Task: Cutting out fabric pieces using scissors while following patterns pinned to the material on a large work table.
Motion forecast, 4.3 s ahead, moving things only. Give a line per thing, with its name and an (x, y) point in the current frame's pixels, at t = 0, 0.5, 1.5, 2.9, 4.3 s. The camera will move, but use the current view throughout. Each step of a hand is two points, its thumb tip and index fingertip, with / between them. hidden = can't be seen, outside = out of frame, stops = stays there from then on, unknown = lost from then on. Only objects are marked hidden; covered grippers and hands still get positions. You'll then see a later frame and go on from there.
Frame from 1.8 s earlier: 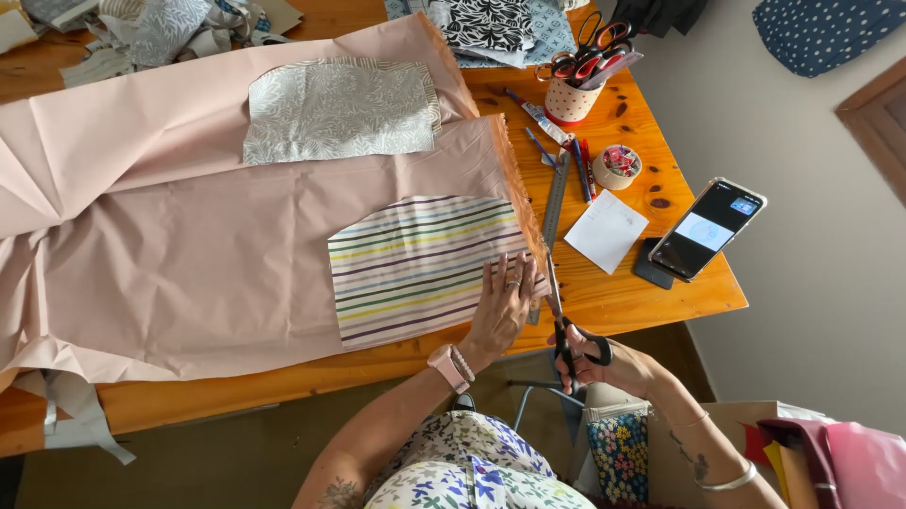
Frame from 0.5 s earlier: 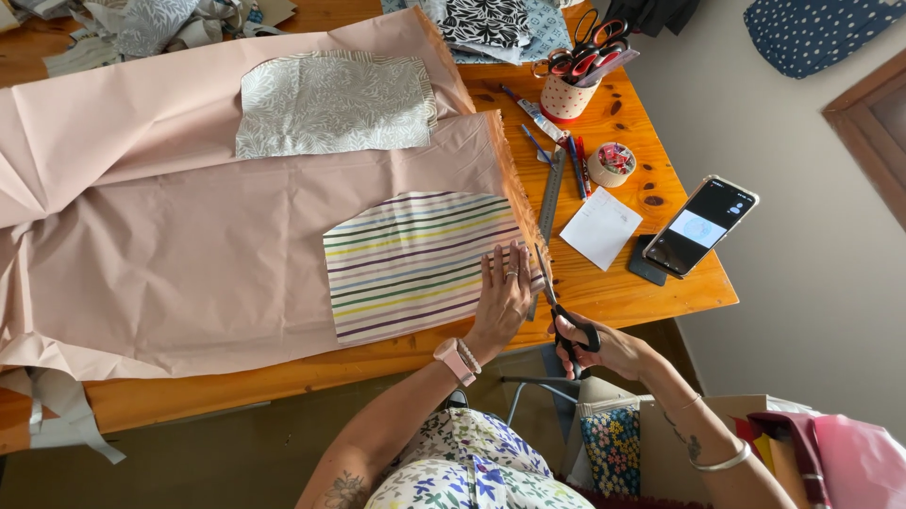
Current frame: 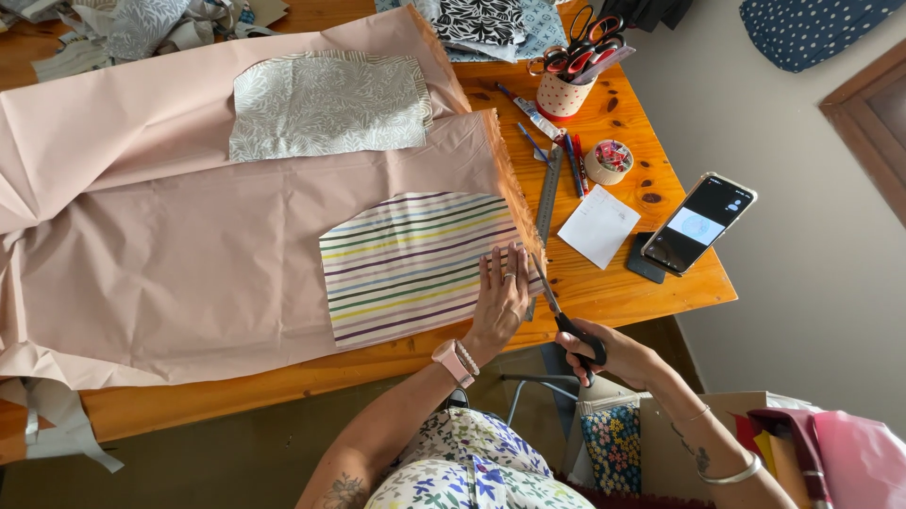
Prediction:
black-handled fabric scissors: (562, 321) (552, 307) (553, 301) (537, 272) (522, 233)
right hand: (558, 333)/(566, 349) (545, 310)/(546, 332) (547, 308)/(548, 326) (524, 278)/(529, 296) (511, 241)/(518, 259)

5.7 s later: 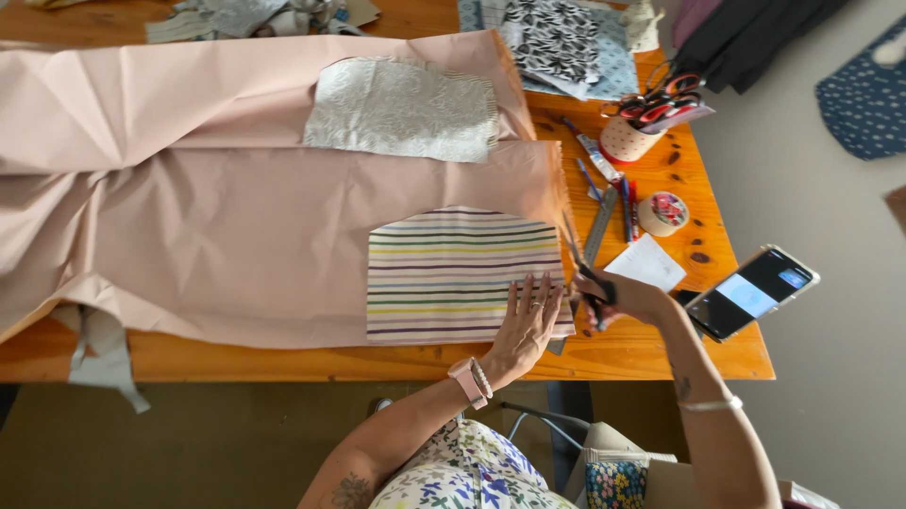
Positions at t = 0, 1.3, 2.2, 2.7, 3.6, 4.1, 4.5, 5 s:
black-handled fabric scissors: (583, 269) (348, 372) (341, 350) (348, 353) (345, 335) (329, 313) (337, 309) (338, 297)
left hand: (541, 324)/(561, 287) (324, 333)/(334, 301) (332, 328)/(337, 297) (332, 332)/(337, 298) (342, 331)/(343, 298) (331, 328)/(333, 295) (331, 324)/(331, 290) (325, 316)/(312, 284)
right hand: (572, 281)/(581, 298) (335, 379)/(346, 382) (323, 350)/(333, 365) (329, 359)/(339, 374) (322, 338)/(335, 359) (304, 305)/(319, 338) (313, 310)/(327, 338) (315, 296)/(330, 324)

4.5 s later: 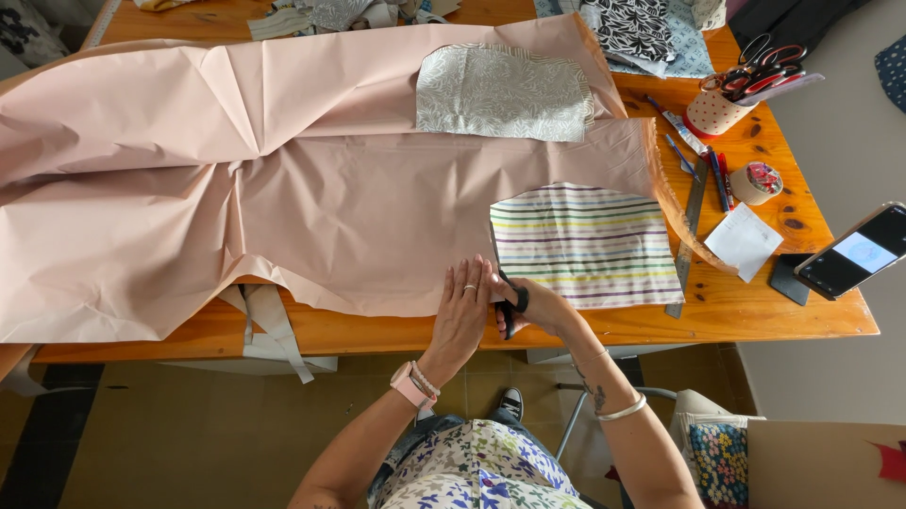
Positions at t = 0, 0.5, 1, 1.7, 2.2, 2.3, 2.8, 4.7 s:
black-handled fabric scissors: (503, 276) (501, 264) (497, 248) (497, 246) (497, 244) (496, 243) (505, 248) (546, 196)
cream pyramid fabric weight: (709, 16) (709, 16) (709, 16) (709, 16) (709, 16) (709, 16) (709, 16) (741, 3)
large pink fabric sheet: (324, 174) (324, 174) (324, 174) (324, 174) (324, 174) (323, 175) (323, 175) (356, 190)
left hand: (483, 292)/(490, 259) (481, 284)/(485, 252) (489, 291)/(496, 259) (475, 299)/(495, 261) (477, 294)/(485, 256) (475, 290)/(480, 253) (415, 217)/(410, 218) (558, 221)/(577, 215)
right hand: (485, 276)/(490, 304) (483, 263)/(491, 291) (477, 242)/(484, 277) (481, 244)/(492, 272) (480, 243)/(493, 270) (480, 242)/(491, 270) (490, 253)/(499, 275) outside

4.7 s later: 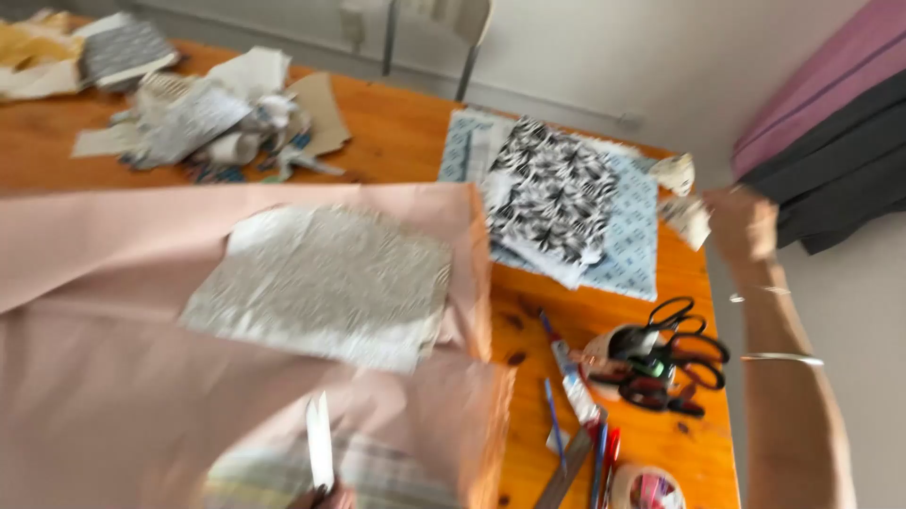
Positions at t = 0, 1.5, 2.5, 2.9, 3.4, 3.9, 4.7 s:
black-handled fabric scissors: (321, 460) outside outside outside outside outside outside
cream pyramid fabric weight: (688, 222) (322, 496) stops
left hand: (320, 506)/(349, 505) outside outside outside outside outside outside
right hand: (718, 202)/(704, 190) outside outside outside outside outside outside

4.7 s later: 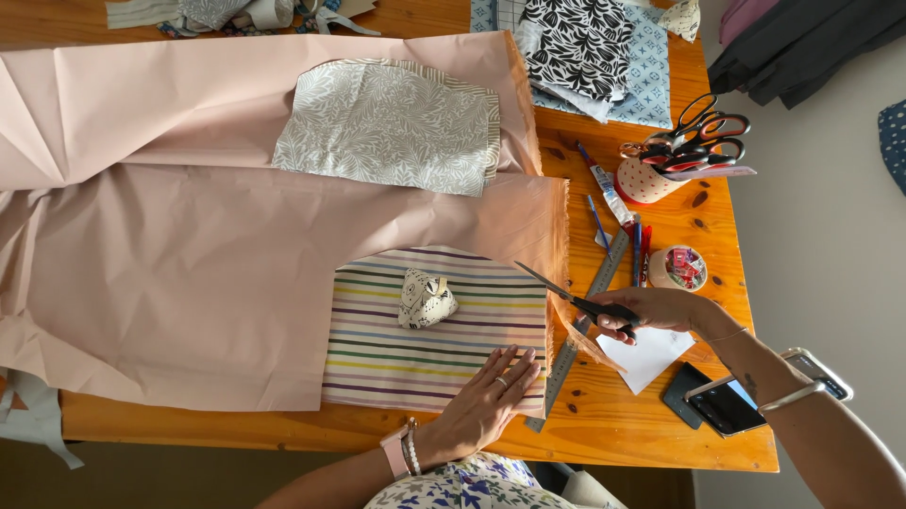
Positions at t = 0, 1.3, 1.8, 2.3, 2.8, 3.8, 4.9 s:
black-handled fabric scissors: (578, 301) (561, 293) (545, 280) (546, 280) (528, 271) (518, 265) (492, 249)
left hand: (518, 403)/(538, 367) (521, 406)/(537, 372) (514, 402)/(538, 373) (515, 405)/(539, 371) (519, 409)/(538, 371) (437, 292)/(445, 267) (434, 301)/(435, 278)
right hand: (601, 322)/(577, 325) (577, 314)/(573, 318) (556, 296)/(566, 303) (562, 301)/(558, 301) (541, 287)/(545, 291) (526, 288)/(530, 283) (510, 273)/(513, 265)

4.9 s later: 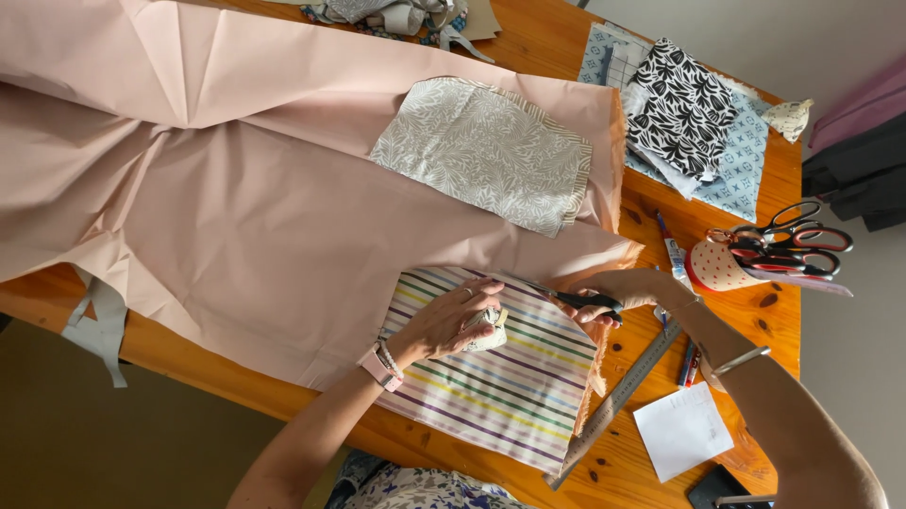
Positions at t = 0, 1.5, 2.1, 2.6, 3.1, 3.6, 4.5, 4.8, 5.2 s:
black-handled fabric scissors: (558, 296) (534, 277) (522, 279) (512, 277) (505, 275) (496, 272) (478, 271) (477, 268) (467, 267)
left hand: (496, 333)/(497, 309) (492, 339)/(497, 307) (436, 333)/(436, 294) (436, 333)/(437, 293) (434, 333)/(432, 293) (432, 334)/(430, 297) (431, 331)/(427, 301) stops
right hand: (571, 325)/(574, 317) (550, 300)/(544, 286) (532, 308)/(527, 295) (527, 304)/(525, 291) (520, 302)/(520, 286) (516, 301)/(510, 285) (500, 295)/(498, 279) (501, 292)/(491, 274) (490, 291)/(481, 269)

